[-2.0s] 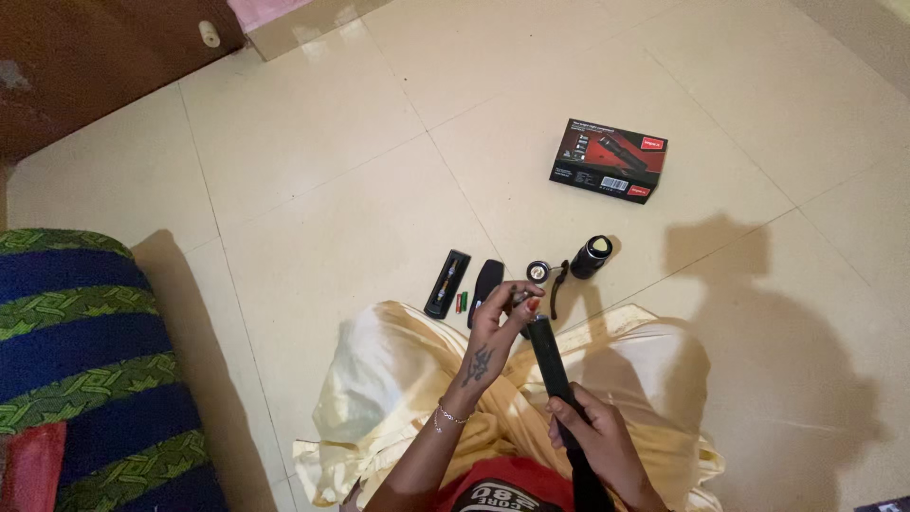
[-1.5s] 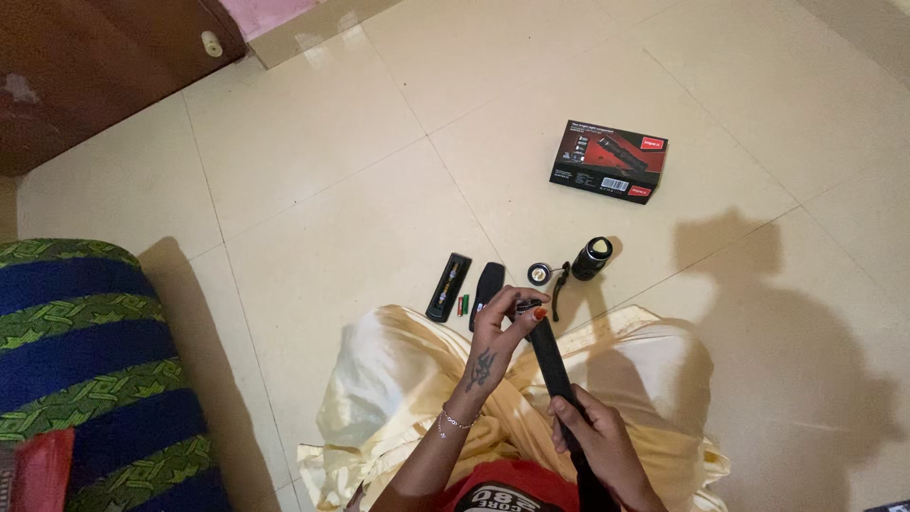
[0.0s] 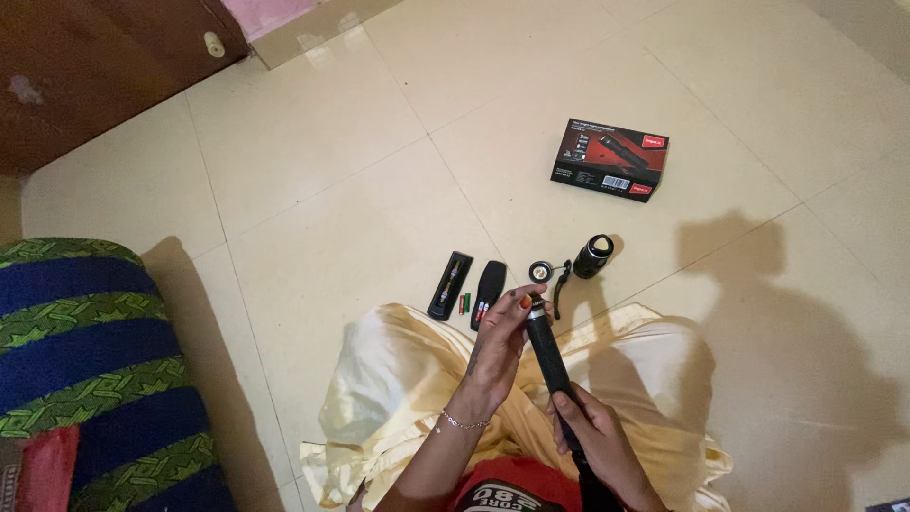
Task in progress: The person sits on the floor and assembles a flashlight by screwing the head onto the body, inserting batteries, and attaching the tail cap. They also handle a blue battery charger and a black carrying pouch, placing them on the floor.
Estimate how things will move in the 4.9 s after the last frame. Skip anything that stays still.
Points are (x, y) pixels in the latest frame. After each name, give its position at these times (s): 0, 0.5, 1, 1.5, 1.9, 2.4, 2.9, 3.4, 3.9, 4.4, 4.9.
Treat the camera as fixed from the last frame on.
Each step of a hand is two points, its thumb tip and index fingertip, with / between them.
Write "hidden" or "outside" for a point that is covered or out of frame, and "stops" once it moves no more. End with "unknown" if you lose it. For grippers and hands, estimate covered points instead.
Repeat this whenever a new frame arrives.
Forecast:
left hand: (527, 303)/(544, 290) (534, 305)/(545, 289) (536, 310)/(545, 291) (534, 311)/(546, 292) (536, 311)/(551, 292) (536, 300)/(558, 285) (534, 302)/(567, 287) (525, 302)/(561, 289) (514, 298)/(550, 280) (510, 288)/(546, 277) (513, 290)/(539, 271)
right hand: (561, 397)/(551, 412) (564, 394)/(552, 411) (567, 396)/(553, 413) (567, 396)/(553, 413) (568, 395)/(555, 416) (587, 375)/(559, 420) (590, 376)/(580, 434) (585, 375)/(582, 435) (581, 368)/(567, 423) (579, 363)/(555, 413) (579, 364)/(551, 410)

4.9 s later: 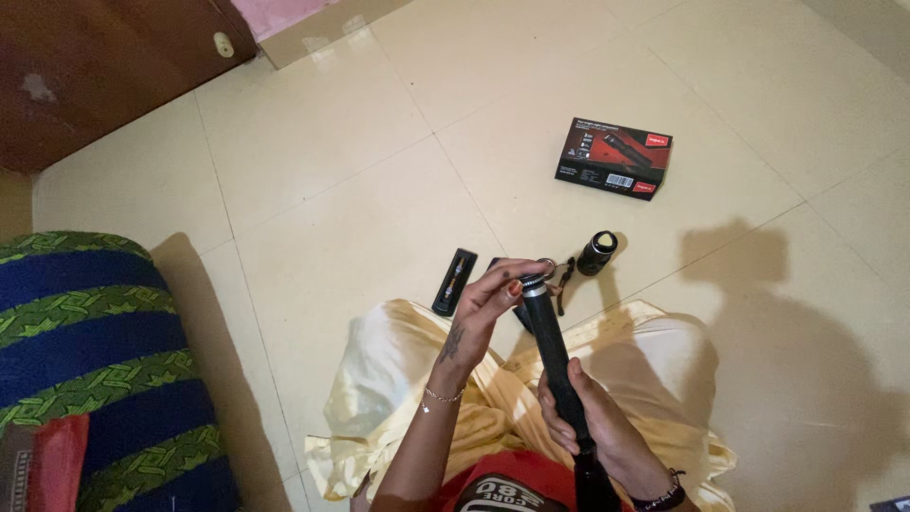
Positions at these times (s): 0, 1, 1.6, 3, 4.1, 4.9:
long black flashlight: (566, 393) (560, 397) (559, 397) (577, 411) (588, 418) (602, 428)
black tail cap with silver ring: (532, 282) (522, 289) (519, 288) (545, 301) (571, 311) (617, 336)
left hand: (514, 285)/(540, 267) (513, 288)/(537, 270) (511, 289)/(531, 269) (537, 303)/(555, 284) (552, 308)/(584, 298) (588, 324)/(633, 330)
right hand: (580, 360)/(552, 406) (566, 367)/(542, 404) (564, 368)/(543, 403) (583, 376)/(562, 411) (609, 374)/(579, 433) (628, 392)/(610, 466)

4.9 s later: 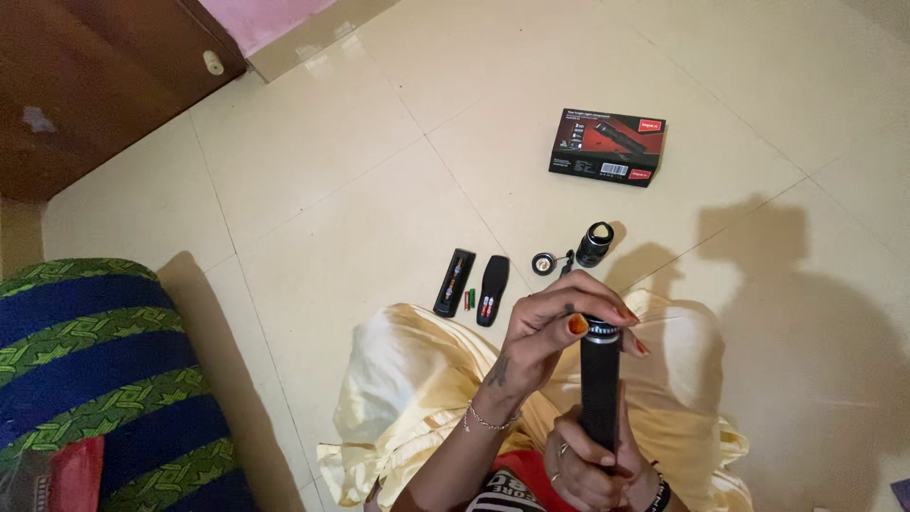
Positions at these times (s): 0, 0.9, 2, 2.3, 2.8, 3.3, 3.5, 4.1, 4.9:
black tail cap with silver ring: (601, 329) (618, 335) (624, 338) (615, 344) (600, 337) (599, 334) (593, 340) stops
left hand: (572, 319)/(618, 322) (585, 316)/(623, 340) (605, 330)/(641, 356) (589, 321)/(603, 361) (571, 316)/(592, 344) (588, 315)/(612, 349) (586, 321)/(599, 357) (586, 330)/(601, 375) (581, 320)/(608, 355)
right hand: (623, 384)/(609, 460) (623, 425)/(624, 465) (638, 445)/(626, 468) (629, 445)/(619, 471) (623, 437)/(610, 469) (624, 430)/(611, 468) (611, 434)/(606, 467) (619, 446)/(609, 473) (627, 451)/(610, 470)

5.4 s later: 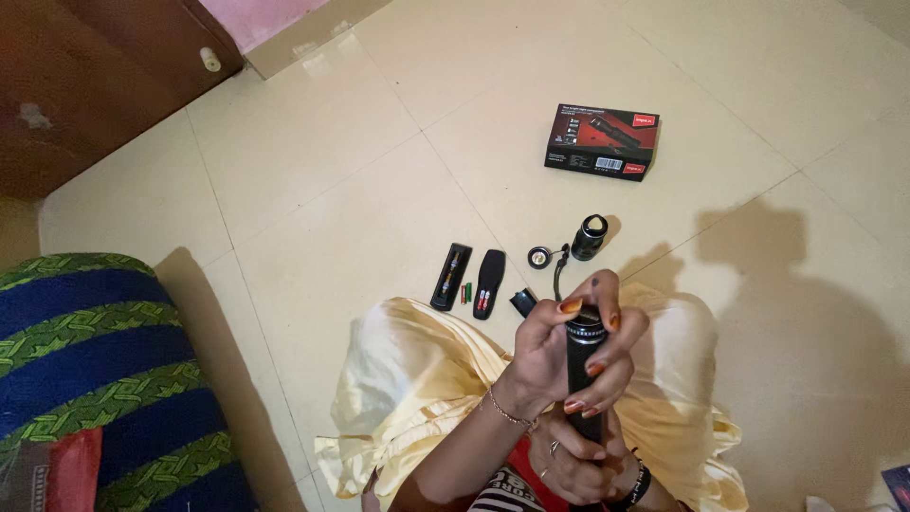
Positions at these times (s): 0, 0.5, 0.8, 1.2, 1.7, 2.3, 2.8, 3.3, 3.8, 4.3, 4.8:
long black flashlight: (586, 418) (581, 414) (582, 415) (585, 412) (584, 390) (572, 377) (574, 375) (567, 374) (556, 371) (545, 350) (513, 326)
black tail cap with silver ring: (586, 324) (572, 315) (574, 317) (584, 319) (576, 290) (560, 263) (554, 258) (550, 264) (534, 262) (513, 245) (456, 241)
left hand: (570, 304)/(601, 326) (565, 307)/(581, 335) (576, 310)/(589, 342) (581, 295)/(607, 319) (567, 273)/(588, 298) (550, 247)/(575, 256) (539, 244)/(573, 257) (558, 246)/(563, 272) (543, 239)/(542, 257) (521, 227)/(518, 247) (460, 219)/(461, 238)
right hand: (599, 400)/(604, 453) (595, 377)/(598, 446) (597, 378)/(596, 449) (593, 383)/(601, 447) (596, 356)/(597, 420) (581, 325)/(582, 385) (586, 317)/(578, 379) (581, 317)/(562, 375) (564, 308)/(550, 357) (567, 309)/(520, 337) (543, 377)/(530, 362)

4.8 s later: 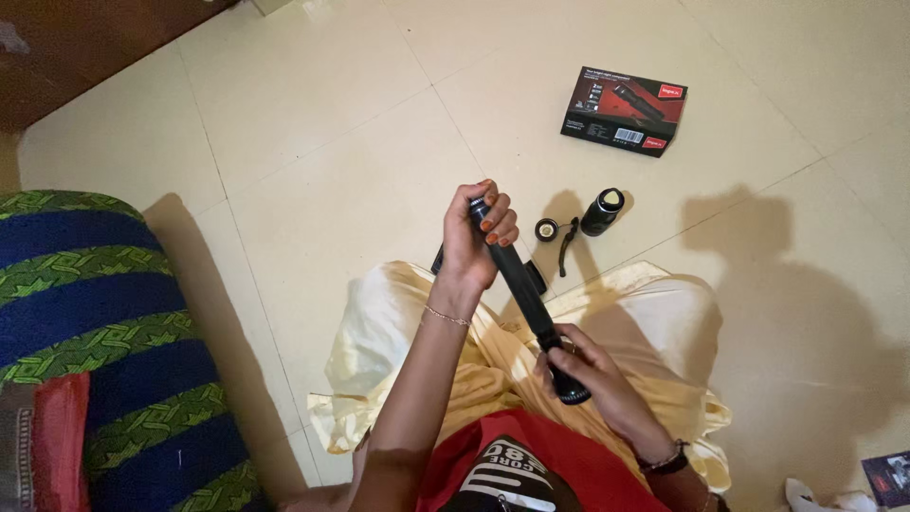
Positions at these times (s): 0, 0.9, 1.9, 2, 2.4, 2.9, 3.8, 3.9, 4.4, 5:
long black flashlight: (529, 299) (553, 318) (565, 315) (566, 315) (558, 334) (552, 322) (542, 325) (543, 325) (545, 342) (546, 324)
black tail cap with silver ring: (478, 206) (514, 218) (518, 237) (517, 235) (504, 238) (494, 247) (488, 251) stops
left hand: (483, 183)/(483, 204) (511, 194)/(524, 208) (522, 207)/(532, 218) (517, 210)/(531, 216) (513, 214)/(510, 226) (501, 219)/(506, 231) (490, 224)/(502, 227) (490, 227)/(501, 233) (480, 226)/(487, 239) (487, 230)/(499, 239)
right hand: (555, 352)/(540, 336) (568, 371)/(555, 369) (579, 368)/(594, 347) (577, 368)/(594, 350) (580, 379)/(556, 381) (570, 370)/(581, 343) (562, 375)/(561, 352) (566, 376)/(567, 354) (570, 367)/(545, 375) (568, 371)/(576, 349)

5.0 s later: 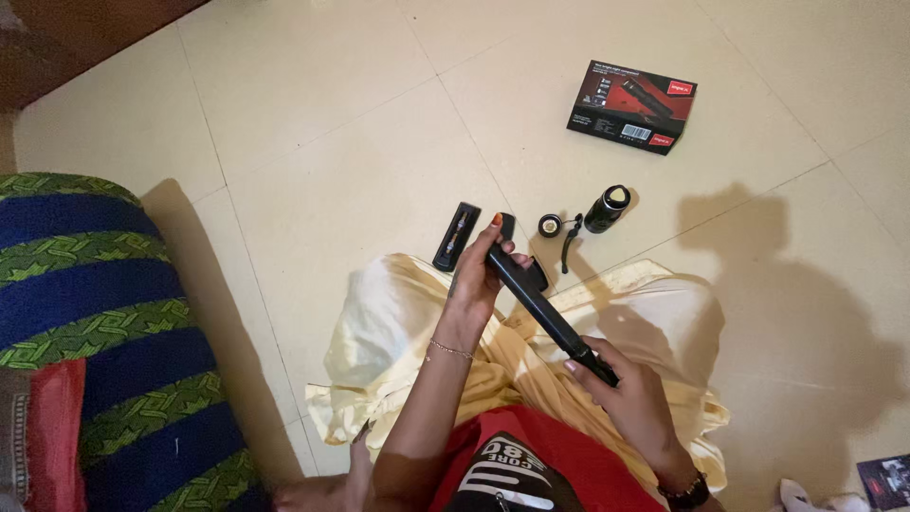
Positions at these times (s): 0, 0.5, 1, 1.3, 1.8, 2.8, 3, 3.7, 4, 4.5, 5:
long black flashlight: (550, 320) (551, 339) (544, 323) (540, 328) (545, 339) (536, 335) (544, 337) (547, 323) (546, 335) (554, 347) (554, 344)
black tail cap with silver ring: (493, 250) (493, 252) (486, 258) (481, 265) (482, 259) (473, 261) (479, 258) (484, 256) (480, 258) (489, 260) (498, 263)
left hand: (493, 223)/(504, 232) (491, 221)/(502, 223) (488, 233)/(495, 240) (479, 233)/(484, 246) (477, 228)/(484, 241) (457, 224)/(469, 252) (456, 220)/(472, 249) (484, 224)/(488, 242) (474, 216)/(479, 245) (464, 222)/(484, 260) (500, 218)/(506, 234)
right hand: (571, 367)/(579, 345) (577, 366)/(548, 371) (564, 368)/(578, 343) (560, 373)/(558, 350) (570, 365)/(545, 370) (564, 361)/(557, 373) (575, 357)/(538, 368) (564, 370)/(575, 349) (574, 367)/(560, 364) (600, 378)/(560, 396) (587, 371)/(546, 376)

